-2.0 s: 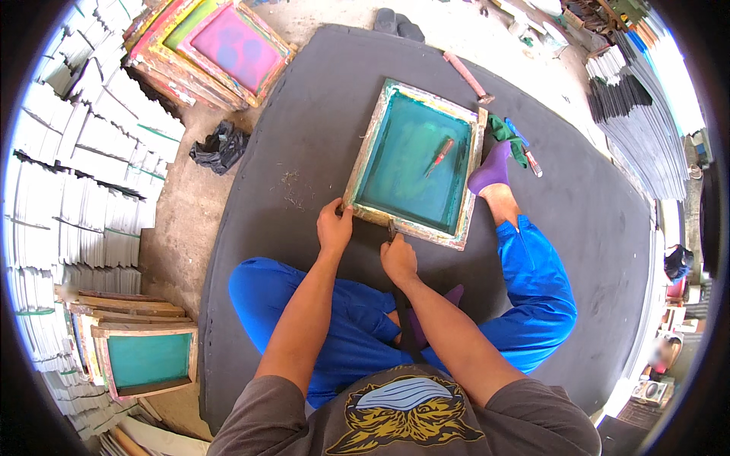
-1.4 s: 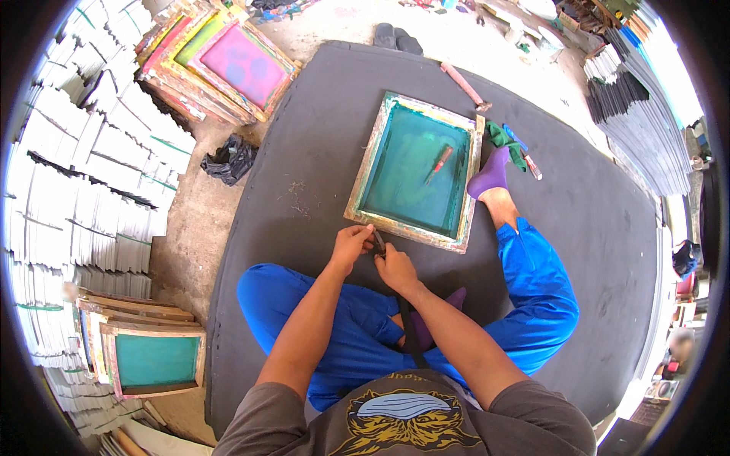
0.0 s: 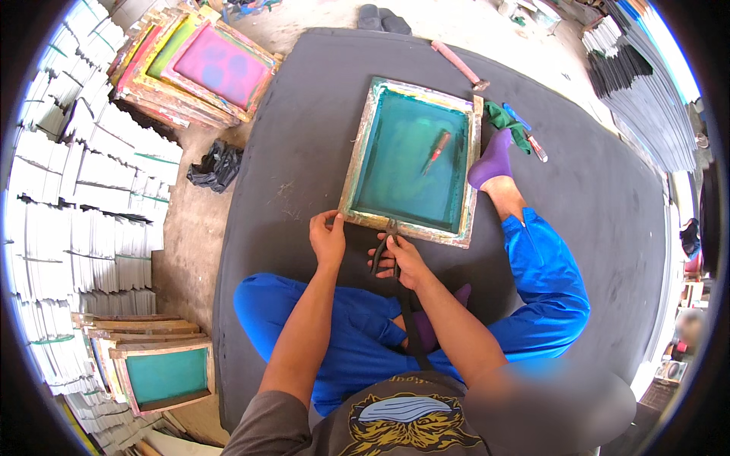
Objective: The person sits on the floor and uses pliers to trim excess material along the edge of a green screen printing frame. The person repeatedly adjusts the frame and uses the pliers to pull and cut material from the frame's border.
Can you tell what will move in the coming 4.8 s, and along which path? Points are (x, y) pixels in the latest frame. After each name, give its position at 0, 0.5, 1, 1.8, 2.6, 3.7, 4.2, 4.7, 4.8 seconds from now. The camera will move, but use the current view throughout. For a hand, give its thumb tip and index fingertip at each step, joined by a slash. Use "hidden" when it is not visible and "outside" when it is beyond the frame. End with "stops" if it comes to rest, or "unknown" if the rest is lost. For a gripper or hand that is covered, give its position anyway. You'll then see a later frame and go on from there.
black-handled pliers: (389, 241) (388, 241) (386, 240) (395, 229) (397, 241) (302, 226) (370, 241) (395, 240) (396, 240)
left hand: (339, 215)/(335, 213) (342, 217)/(337, 215) (342, 216)/(337, 215) (345, 210)/(341, 210) (353, 217)/(348, 215) (288, 206)/(295, 200) (299, 200)/(298, 196) (347, 213)/(337, 204) (348, 216)/(338, 207)
right hand: (390, 235)/(379, 235) (386, 234)/(376, 237) (373, 238)/(380, 241) (377, 249)/(399, 240) (385, 257)/(392, 244) (304, 222)/(310, 227) (367, 239)/(363, 242) (389, 246)/(391, 244) (390, 248)/(392, 246)

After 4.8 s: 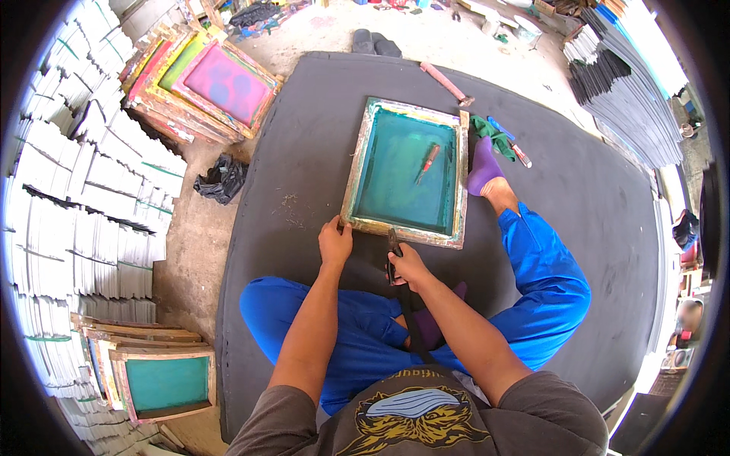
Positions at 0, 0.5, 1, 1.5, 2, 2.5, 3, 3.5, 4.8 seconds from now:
black-handled pliers: (394, 246) (402, 245) (403, 239) (408, 237) (401, 246) (401, 252) (366, 252) (343, 248) (400, 245)
left hand: (348, 224)/(338, 216) (360, 237)/(351, 225) (367, 234)/(360, 222) (366, 231)/(361, 219) (361, 240)/(351, 226) (361, 239)/(352, 231) (354, 225)/(354, 226) (320, 216)/(322, 221) (361, 221)/(356, 223)
right hand: (389, 254)/(390, 252) (400, 255)/(405, 250) (404, 250)/(409, 246) (404, 250)/(406, 245) (398, 259)/(400, 258) (391, 265)/(394, 261) (355, 258)/(357, 255) (338, 244)/(331, 252) (396, 256)/(406, 260)

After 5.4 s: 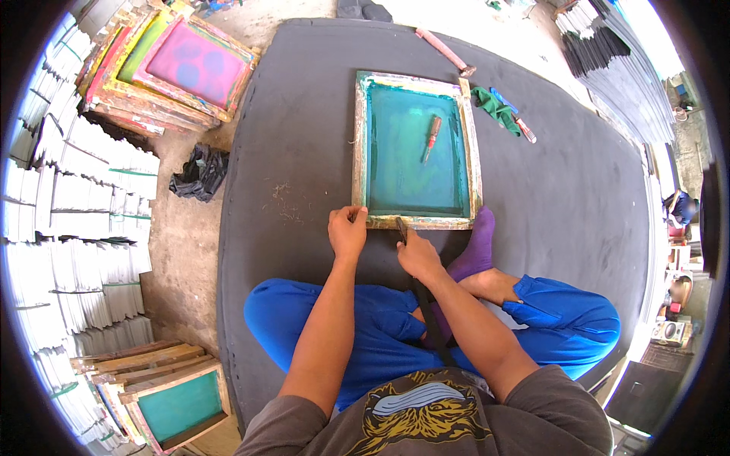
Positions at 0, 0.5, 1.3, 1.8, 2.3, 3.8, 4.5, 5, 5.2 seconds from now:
black-handled pliers: (403, 231) (402, 231) (382, 236) (346, 234) (402, 240) (381, 244) (396, 243) (395, 235) (399, 236)
left hand: (363, 209)/(357, 210) (356, 209)/(348, 207) (369, 208)/(366, 210) (293, 207)/(292, 206) (356, 208)/(349, 204) (356, 209)/(351, 208) (293, 199)/(290, 199) (353, 209)/(348, 202) (353, 209)/(349, 203)
right hand: (400, 243)/(409, 237) (400, 242)/(407, 235) (377, 235)/(374, 238) (340, 236)/(334, 235) (396, 247)/(399, 248) (369, 257)/(371, 251) (388, 248)/(392, 251) (388, 241)/(394, 243) (390, 239)/(397, 244)

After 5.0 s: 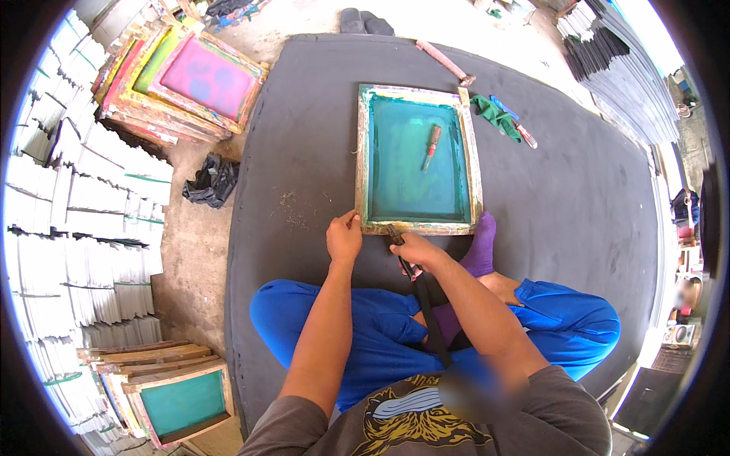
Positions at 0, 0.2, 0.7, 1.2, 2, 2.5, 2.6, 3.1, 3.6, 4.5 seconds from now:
black-handled pliers: (398, 242) (402, 242) (396, 240) (398, 244) (401, 247) (401, 239) (399, 238) (402, 236) (397, 239) (377, 251)
left hand: (357, 217)/(352, 210) (357, 217)/(353, 211) (357, 218)/(355, 212) (356, 219)/(352, 213) (359, 216)/(355, 212) (362, 216)/(357, 212) (361, 216)/(357, 213) (363, 216)/(359, 211) (357, 217)/(354, 214) (310, 210)/(319, 219)
right hand: (391, 248)/(397, 250) (393, 245)/(400, 250) (396, 250)/(404, 249) (393, 251)/(402, 256) (395, 256)/(411, 263) (403, 251)/(411, 250) (401, 250)/(411, 249) (401, 248)/(407, 256) (396, 247)/(403, 250) (365, 247)/(365, 251)

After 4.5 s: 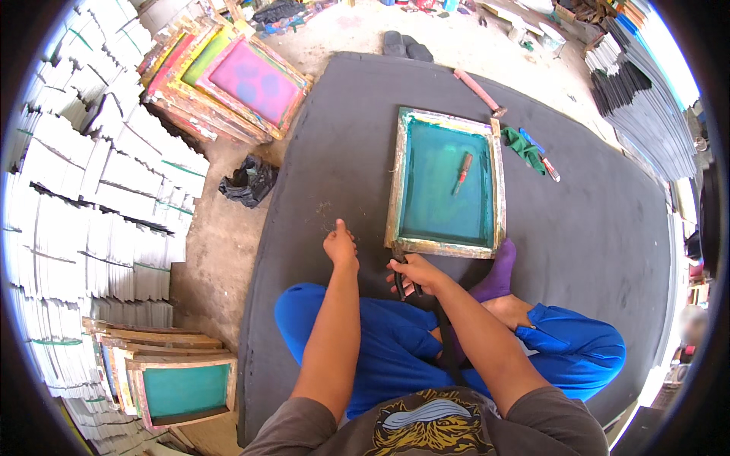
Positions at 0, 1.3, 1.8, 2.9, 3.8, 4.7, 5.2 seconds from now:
black-handled pliers: (401, 267) (435, 258) (419, 255) (397, 259) (430, 265) (441, 246) (420, 253)
left hand: (342, 221)/(349, 231) (395, 231)/(391, 233) (394, 232)/(389, 234) (392, 230)/(389, 237) (359, 220)/(356, 223) (370, 219)/(370, 219) (374, 218)/(374, 219)
right hand: (391, 262)/(390, 267) (420, 257)/(431, 264) (421, 273)/(423, 270) (391, 269)/(391, 267) (415, 260)/(427, 270) (423, 249)/(440, 254) (418, 262)/(426, 272)

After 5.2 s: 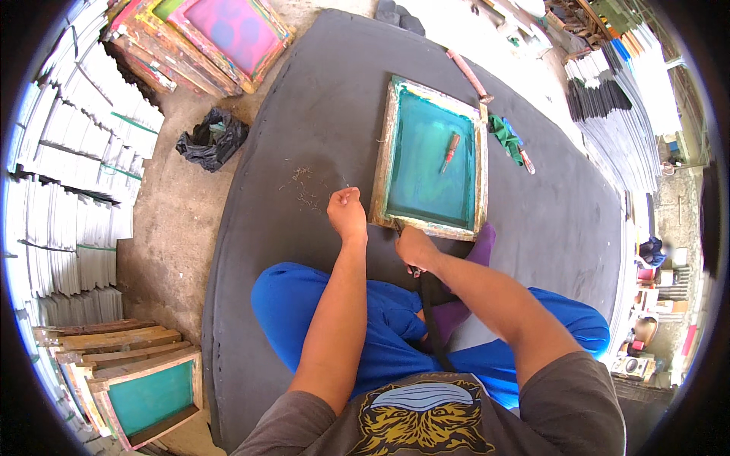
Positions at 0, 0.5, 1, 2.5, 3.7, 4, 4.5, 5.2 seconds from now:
black-handled pliers: (400, 231) (393, 234) (391, 238) (404, 224) (404, 229) (404, 224) (398, 231) (377, 232)
left hand: (353, 190)/(352, 191) (371, 201)/(370, 206) (374, 205)/(370, 215) (362, 190)/(362, 200) (364, 196)/(364, 206) (366, 194)/(367, 206) (366, 195)/(367, 207) (371, 207)/(368, 218)
right hand: (398, 241)/(405, 251) (389, 243)/(397, 240) (386, 244)/(385, 247) (419, 240)/(424, 243) (403, 239)/(416, 241) (413, 240)/(422, 243) (405, 247)/(405, 242) (377, 247)/(380, 242)

